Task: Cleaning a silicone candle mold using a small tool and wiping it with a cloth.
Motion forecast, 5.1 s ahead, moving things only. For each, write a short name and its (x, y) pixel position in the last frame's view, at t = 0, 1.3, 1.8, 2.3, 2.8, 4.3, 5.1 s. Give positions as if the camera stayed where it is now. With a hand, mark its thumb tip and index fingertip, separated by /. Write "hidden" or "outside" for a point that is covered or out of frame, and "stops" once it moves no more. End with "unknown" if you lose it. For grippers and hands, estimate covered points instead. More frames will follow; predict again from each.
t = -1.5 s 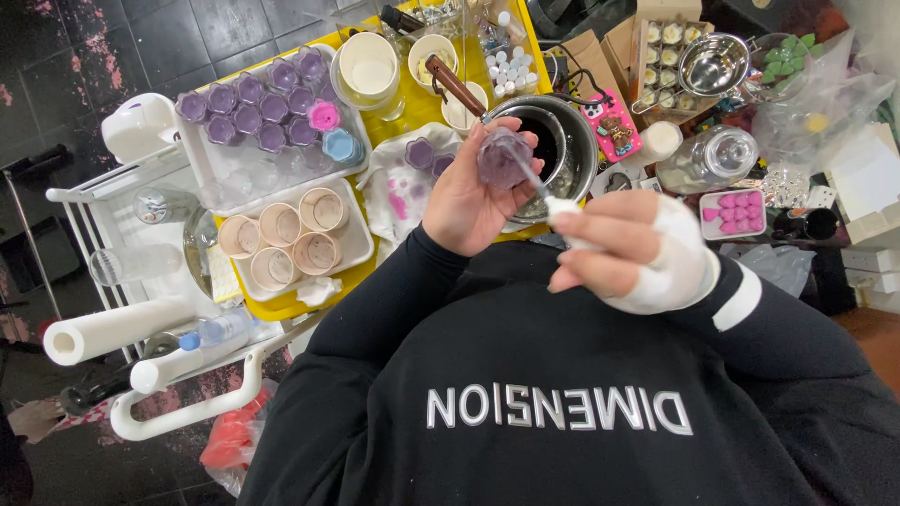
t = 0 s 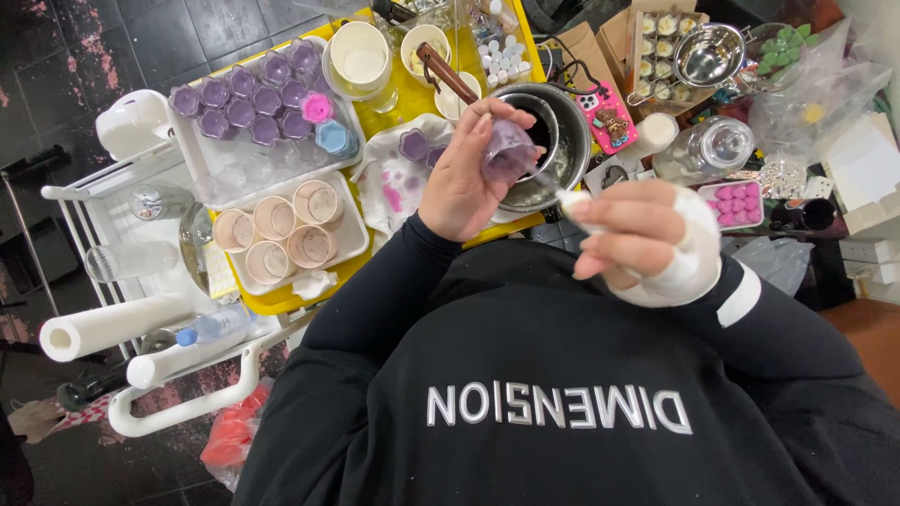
translucent purple silicone mold: (508, 150) (506, 122) (506, 119) (497, 116) (500, 129) (510, 128) (500, 108)
white-handled metal scraping tool: (570, 200) (563, 179) (576, 182) (566, 183) (571, 159) (566, 198) (565, 182)
left hand: (480, 120)/(504, 111) (508, 96)/(505, 100) (500, 89)/(509, 95) (490, 77)/(500, 88) (468, 93)/(505, 89) (490, 108)/(512, 88) (501, 104)/(514, 80)
right hand: (565, 254)/(597, 242) (558, 221)/(582, 205) (575, 226)/(603, 213) (564, 228)/(588, 217) (567, 200)/(598, 182) (560, 254)/(585, 240) (557, 215)/(577, 202)

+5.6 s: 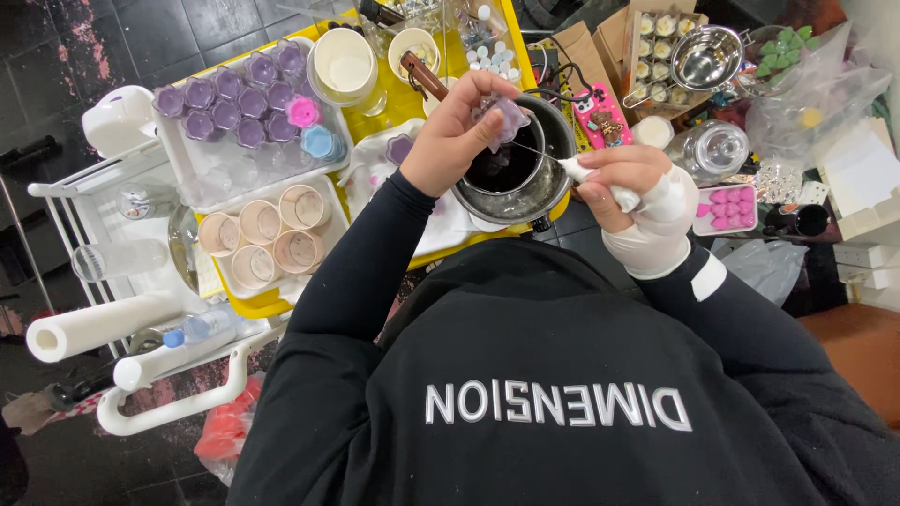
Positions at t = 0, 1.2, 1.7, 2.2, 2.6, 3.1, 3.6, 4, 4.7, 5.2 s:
white-handled metal scraping tool: (574, 169) (562, 193) (560, 208) (564, 205) (574, 189) (585, 188) (572, 186) (572, 168) (570, 190) (610, 154)
left hand: (500, 113)/(511, 92) (453, 88)/(494, 87) (458, 101)/(498, 100) (474, 107)/(505, 101) (473, 90)/(503, 86) (482, 90)/(500, 86) (495, 102)/(513, 90) (494, 94)/(517, 87) (486, 88)/(511, 86) (464, 94)/(506, 86)
right hand: (580, 183)/(597, 178) (556, 230)/(577, 227) (557, 245)/(577, 241) (563, 242)/(581, 233) (569, 216)/(585, 206) (599, 222)/(628, 212) (573, 229)/(601, 218) (562, 219)/(592, 203) (566, 232)/(588, 223) (685, 143)/(673, 143)

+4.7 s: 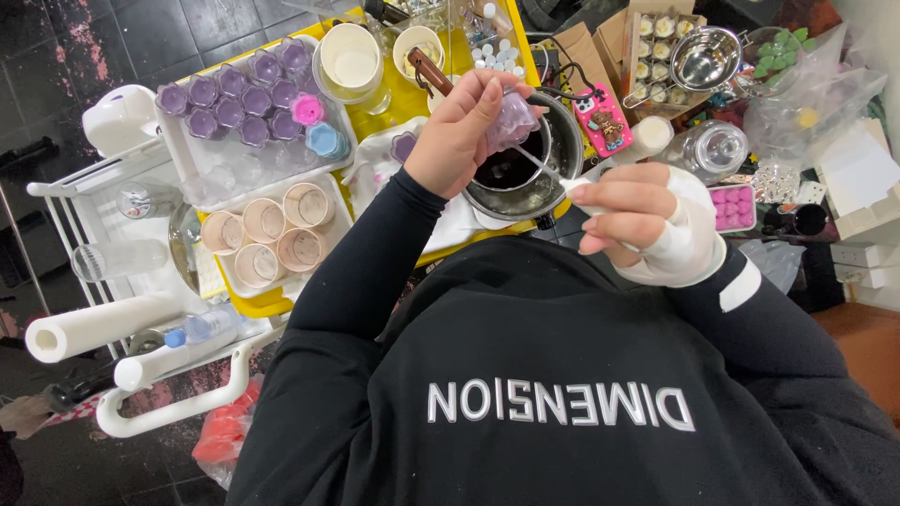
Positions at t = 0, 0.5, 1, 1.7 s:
translucent purple silicone mold: (510, 121) (509, 122) (509, 123) (491, 117)
white-handled metal scraping tool: (574, 187) (613, 152) (611, 152) (640, 159)
left hand: (489, 86)/(514, 84) (467, 92)/(510, 83) (469, 94)/(511, 87) (447, 69)/(502, 75)
right hand: (570, 229)/(592, 220) (689, 141)/(676, 140) (689, 132)/(674, 139) (730, 150)/(716, 153)

